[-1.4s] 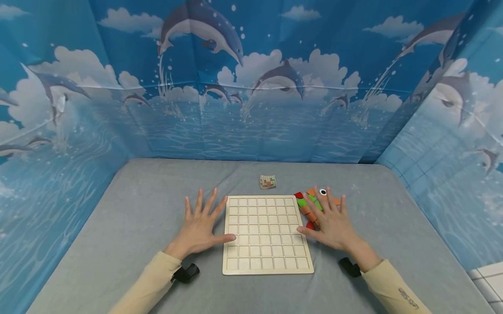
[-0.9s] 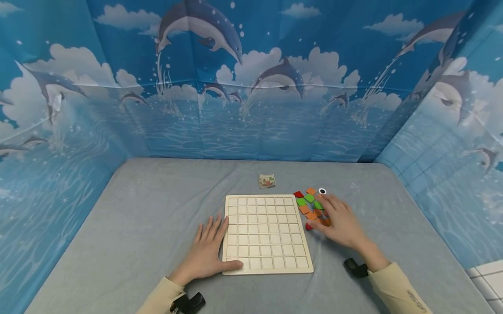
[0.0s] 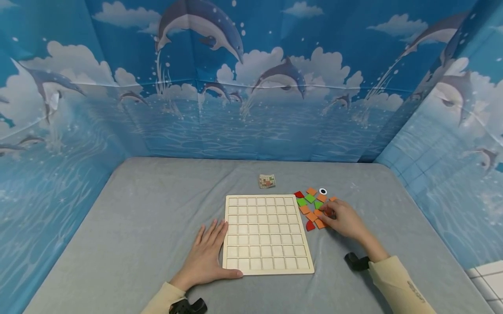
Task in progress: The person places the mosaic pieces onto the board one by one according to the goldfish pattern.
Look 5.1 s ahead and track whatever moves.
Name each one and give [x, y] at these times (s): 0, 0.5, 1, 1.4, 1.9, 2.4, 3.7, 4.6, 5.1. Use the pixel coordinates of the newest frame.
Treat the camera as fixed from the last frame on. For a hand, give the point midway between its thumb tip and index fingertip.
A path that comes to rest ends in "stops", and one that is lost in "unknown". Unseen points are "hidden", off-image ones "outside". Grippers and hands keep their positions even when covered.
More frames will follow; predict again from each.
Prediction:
orange round mosaic piece: [318, 213] [319, 213] [320, 213] [320, 213] [320, 213] [310, 212] [247, 216] [233, 218] [232, 219]
right hand: [327, 214] [325, 213] [326, 214] [328, 214] [326, 213] [315, 212] [255, 214] [241, 216] [241, 217]

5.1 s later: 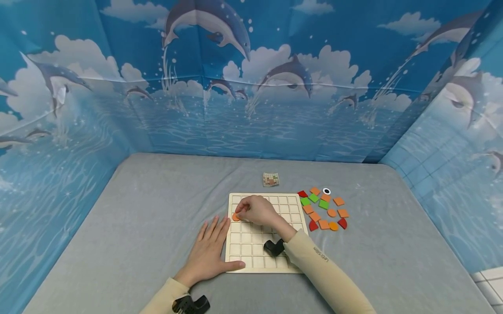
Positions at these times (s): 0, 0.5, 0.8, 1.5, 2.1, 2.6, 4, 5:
right hand: [244, 215] [244, 216] [244, 216] [246, 217] [257, 218] [284, 213] [336, 212] [340, 216]

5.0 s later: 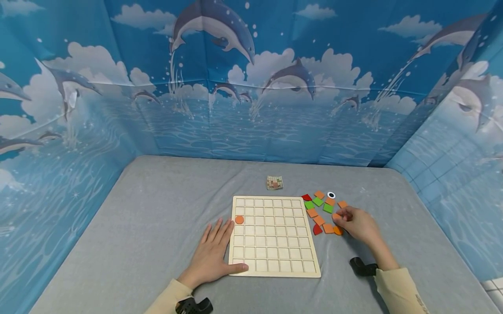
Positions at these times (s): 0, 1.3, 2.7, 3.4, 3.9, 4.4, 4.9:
orange round mosaic piece: [336, 217] [338, 219] [275, 224] [245, 237] [240, 240] stops
right hand: [344, 219] [345, 220] [281, 226] [251, 237] stops

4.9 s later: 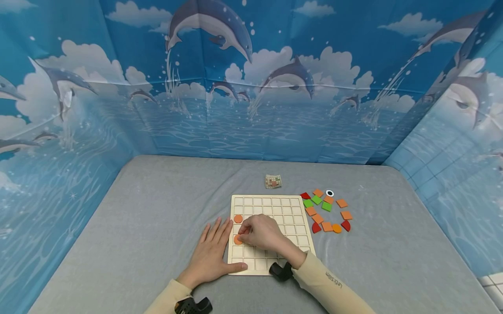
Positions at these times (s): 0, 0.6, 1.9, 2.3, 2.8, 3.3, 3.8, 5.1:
right hand: [246, 237] [247, 238] [252, 239] [276, 231] [321, 222] [342, 226] [343, 230] [344, 233]

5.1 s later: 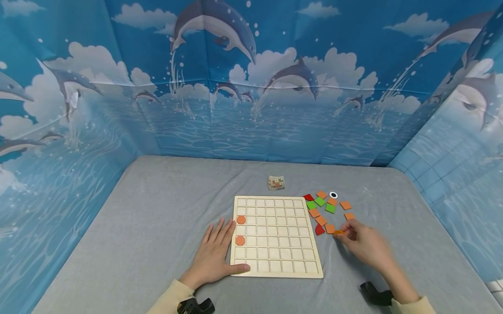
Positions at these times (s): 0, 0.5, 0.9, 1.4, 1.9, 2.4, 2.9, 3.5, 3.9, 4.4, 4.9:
bright orange round mosaic piece: [339, 233] [313, 237] [287, 242] [265, 243] [253, 251] stops
right hand: [347, 235] [320, 238] [294, 241] [270, 243] [262, 252] [260, 251] stops

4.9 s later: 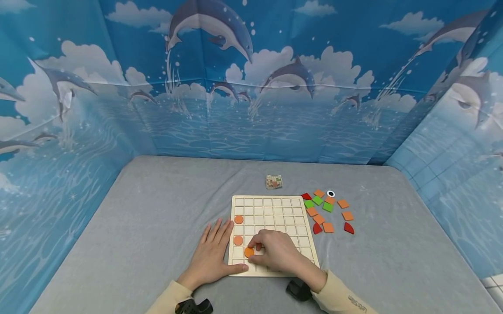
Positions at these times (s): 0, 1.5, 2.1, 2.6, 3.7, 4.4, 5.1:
red quarter-circle mosaic piece: [317, 229] hidden [317, 226] [316, 227] [285, 217] [263, 219] [259, 220]
right hand: [256, 254] [317, 223] [324, 230] [323, 229] [290, 220] [270, 219] [267, 218]

